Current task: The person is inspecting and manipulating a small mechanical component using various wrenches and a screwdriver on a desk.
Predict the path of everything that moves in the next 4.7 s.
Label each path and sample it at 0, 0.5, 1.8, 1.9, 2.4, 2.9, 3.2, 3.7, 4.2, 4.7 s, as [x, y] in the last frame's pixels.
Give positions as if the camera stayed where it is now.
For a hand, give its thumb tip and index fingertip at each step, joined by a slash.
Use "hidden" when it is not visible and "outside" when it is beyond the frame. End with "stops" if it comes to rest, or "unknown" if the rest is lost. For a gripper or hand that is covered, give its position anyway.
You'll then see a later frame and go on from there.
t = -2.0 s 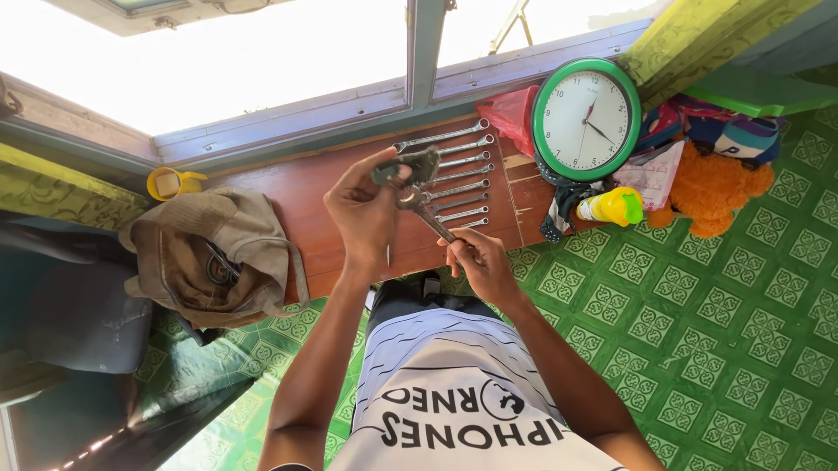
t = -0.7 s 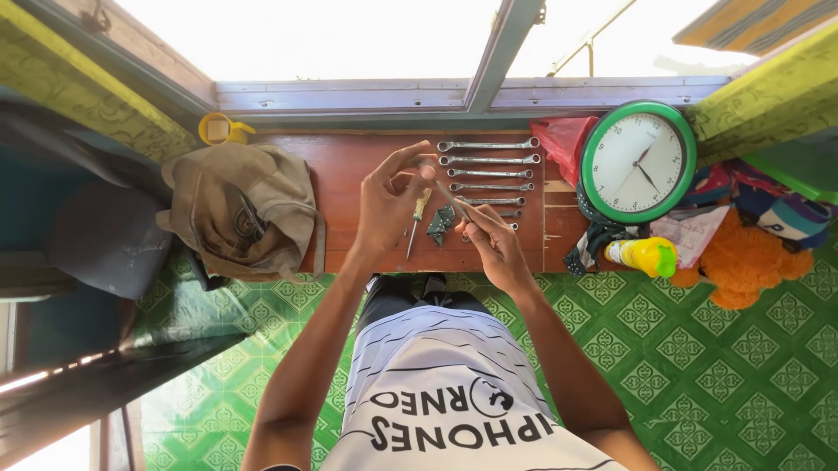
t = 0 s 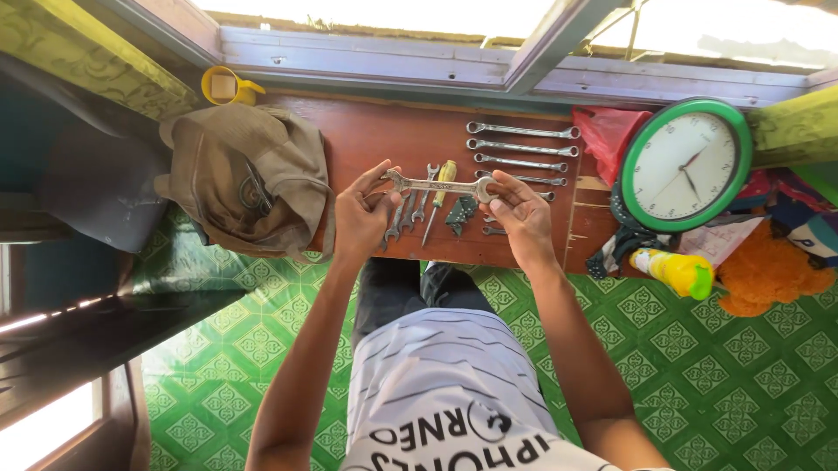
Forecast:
large silver open-end wrench: [440, 186] [418, 142] [408, 123] [408, 123] [410, 125] [411, 128] [411, 128] [410, 128] [404, 133] [404, 133]
left hand: [395, 195]/[387, 162] [384, 150]/[377, 126] [376, 128]/[373, 108] [377, 129]/[373, 108] [372, 133]/[370, 111] [374, 134]/[373, 116] [374, 134]/[373, 116] [373, 134]/[370, 114] [379, 165]/[377, 174] [388, 205]/[387, 208]
right hand: [493, 202]/[495, 173] [458, 156]/[463, 132] [438, 133]/[441, 114] [438, 134]/[440, 114] [441, 140]/[449, 120] [444, 140]/[448, 122] [442, 139]/[446, 122] [441, 141]/[447, 123] [451, 153]/[455, 155] [438, 178]/[440, 175]

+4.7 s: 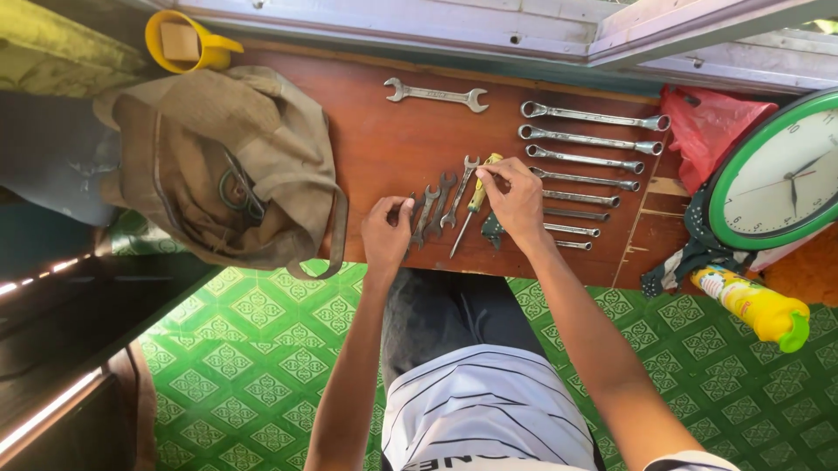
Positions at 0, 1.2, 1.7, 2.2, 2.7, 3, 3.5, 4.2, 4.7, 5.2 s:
black open-end wrench: [406, 213] [401, 229] [402, 224] [400, 213] [406, 212] [401, 214] [426, 221] [490, 188] [512, 225] [528, 305]
yellow-handled screwdriver: [474, 207] [474, 207] [474, 207] [474, 207] [474, 207] [474, 207] [474, 207] [469, 215] [447, 254] [457, 329]
left hand: [409, 201]/[408, 203] [392, 264]/[382, 238] [390, 258]/[383, 242] [376, 244]/[367, 228] [389, 244]/[383, 225] [389, 247]/[383, 229] [401, 244]/[389, 220] [474, 220]/[465, 205] [447, 253]/[449, 240] [451, 330]/[455, 295]
right hand: [479, 172]/[481, 167] [412, 217]/[407, 195] [414, 207]/[409, 191] [439, 186]/[418, 177] [446, 189]/[415, 175] [436, 200]/[407, 178] [452, 199]/[440, 192] [483, 222]/[479, 217] [509, 236]/[489, 252] [503, 344]/[474, 305]

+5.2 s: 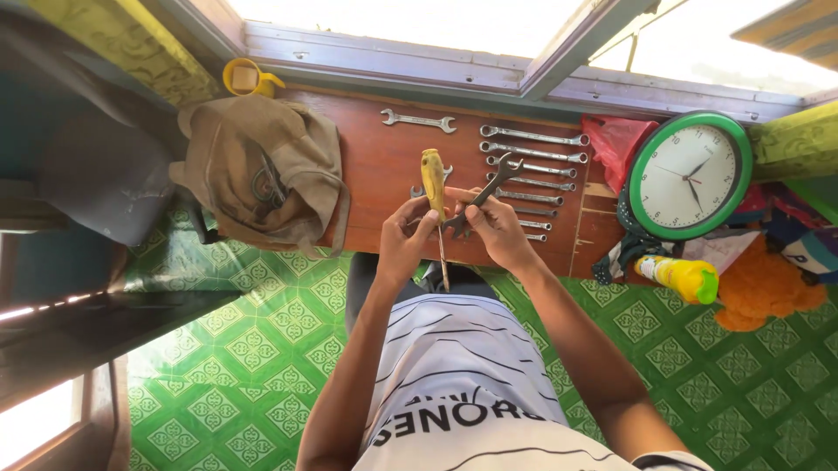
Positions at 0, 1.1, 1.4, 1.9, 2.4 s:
dark green dotted cloth: hidden [471, 215] [443, 220] [451, 206] [446, 200]
black open-end wrench: [484, 194] [484, 219] [481, 212] [439, 244] [446, 251]
yellow-handled screwdriver: [439, 216] [391, 214] [387, 194] [387, 194] hidden
left hand: [434, 214]/[438, 198] [421, 201]/[408, 165] [445, 223]/[451, 211] [426, 212]/[449, 195] [456, 213]/[460, 195]
right hand: [467, 209]/[449, 194] [468, 222]/[471, 221] [459, 218]/[460, 215] [441, 239]/[459, 209] [437, 259]/[477, 208]

